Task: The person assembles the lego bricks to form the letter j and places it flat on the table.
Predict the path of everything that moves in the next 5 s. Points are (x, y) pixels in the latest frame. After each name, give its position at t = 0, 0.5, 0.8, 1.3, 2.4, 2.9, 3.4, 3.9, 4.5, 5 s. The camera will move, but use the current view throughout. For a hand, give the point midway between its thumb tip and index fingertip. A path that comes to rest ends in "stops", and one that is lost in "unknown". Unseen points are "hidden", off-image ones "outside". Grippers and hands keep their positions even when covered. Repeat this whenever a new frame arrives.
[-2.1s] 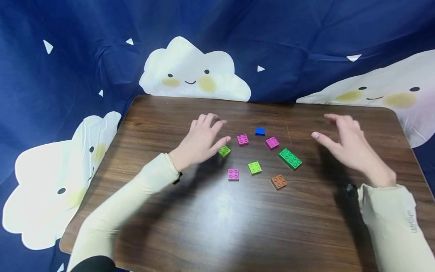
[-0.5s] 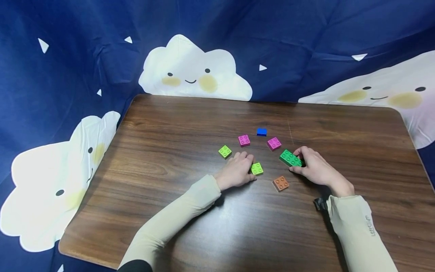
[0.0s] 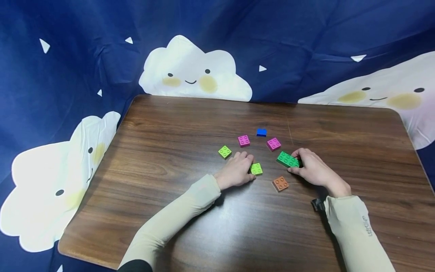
long green lego brick: (288, 160) (283, 161) (279, 161) (272, 162) (261, 161) stops
lime square lego brick: (256, 169) (255, 167) (253, 162) (254, 158) stops
left hand: (258, 172) (257, 170) (256, 164) (257, 158) stops
right hand: (295, 163) (290, 162) (285, 163) (277, 163) (267, 161) (266, 161) (267, 161) (280, 158) (284, 175) (282, 182)

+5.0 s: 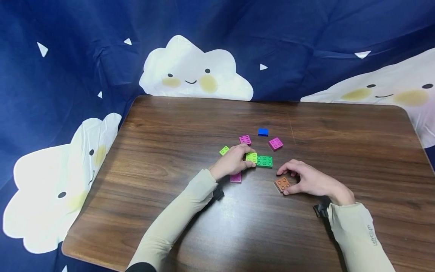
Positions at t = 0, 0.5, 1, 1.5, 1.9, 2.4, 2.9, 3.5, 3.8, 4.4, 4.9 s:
brown square lego brick: (283, 184) (283, 183) (285, 174) (279, 160) (276, 159) stops
left hand: (260, 158) (260, 159) (260, 159) (261, 159) (261, 159) (261, 159) (261, 159) (261, 159) (261, 159) (260, 155) (243, 156)
right hand: (284, 183) (284, 184) (288, 176) (280, 161) (277, 159) (275, 161) stops

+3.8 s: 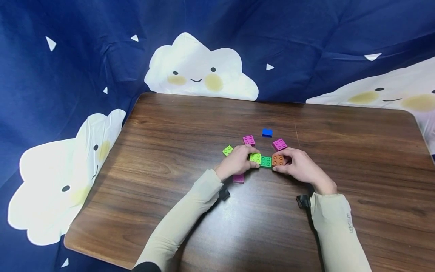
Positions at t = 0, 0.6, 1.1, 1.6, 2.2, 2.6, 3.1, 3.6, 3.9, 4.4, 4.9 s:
pink square lego brick: (239, 178) (239, 178) (239, 178) (238, 177) (238, 177) (237, 172) (245, 157) (259, 150) (268, 151) (277, 156) (279, 158)
left hand: (265, 160) (264, 156) (247, 156) (247, 179) (244, 181) (244, 175) (253, 159) (267, 152) (276, 153) (284, 157) (285, 159)

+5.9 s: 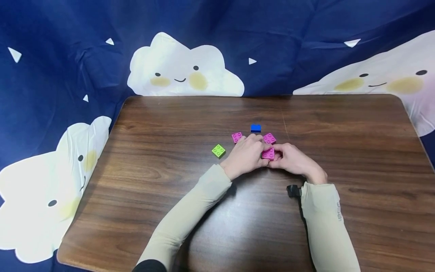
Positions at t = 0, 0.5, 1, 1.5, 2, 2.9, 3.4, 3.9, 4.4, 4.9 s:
pink square lego brick: (269, 139) (269, 139) (269, 139) (269, 139) (269, 139) (269, 139) (269, 139) (274, 143) (279, 140) (278, 142)
left hand: (275, 154) (275, 154) (275, 156) (274, 156) (274, 156) (252, 152) (255, 156) stops
right hand: (272, 160) (272, 160) (272, 161) (271, 160) (272, 161) (283, 140) (275, 140) (279, 145) stops

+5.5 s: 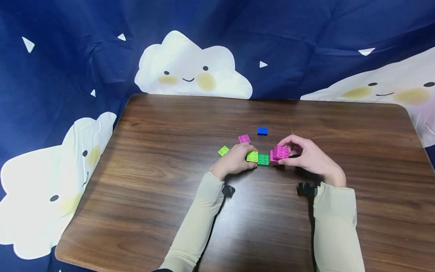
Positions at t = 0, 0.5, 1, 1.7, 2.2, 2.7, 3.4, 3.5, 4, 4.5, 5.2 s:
left hand: (261, 160) (262, 159) (261, 160) (262, 159) (261, 159) (261, 159) (261, 154) (258, 150) (233, 148) (231, 154) (231, 149)
right hand: (284, 153) (281, 155) (280, 156) (280, 155) (279, 155) (278, 156) (276, 155) (276, 156) (276, 157) stops

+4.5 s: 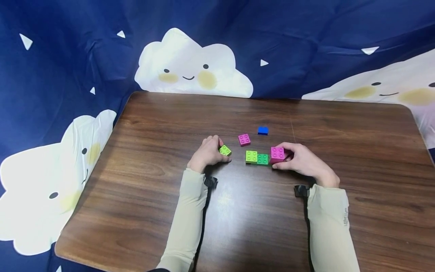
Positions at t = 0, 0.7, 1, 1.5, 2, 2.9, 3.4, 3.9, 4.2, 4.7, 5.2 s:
lime square lego brick: (225, 150) (225, 146) (231, 139) (250, 136) (265, 143) (275, 149) stops
left hand: (231, 154) (230, 149) (238, 141) (258, 138) (272, 145) (283, 150) stops

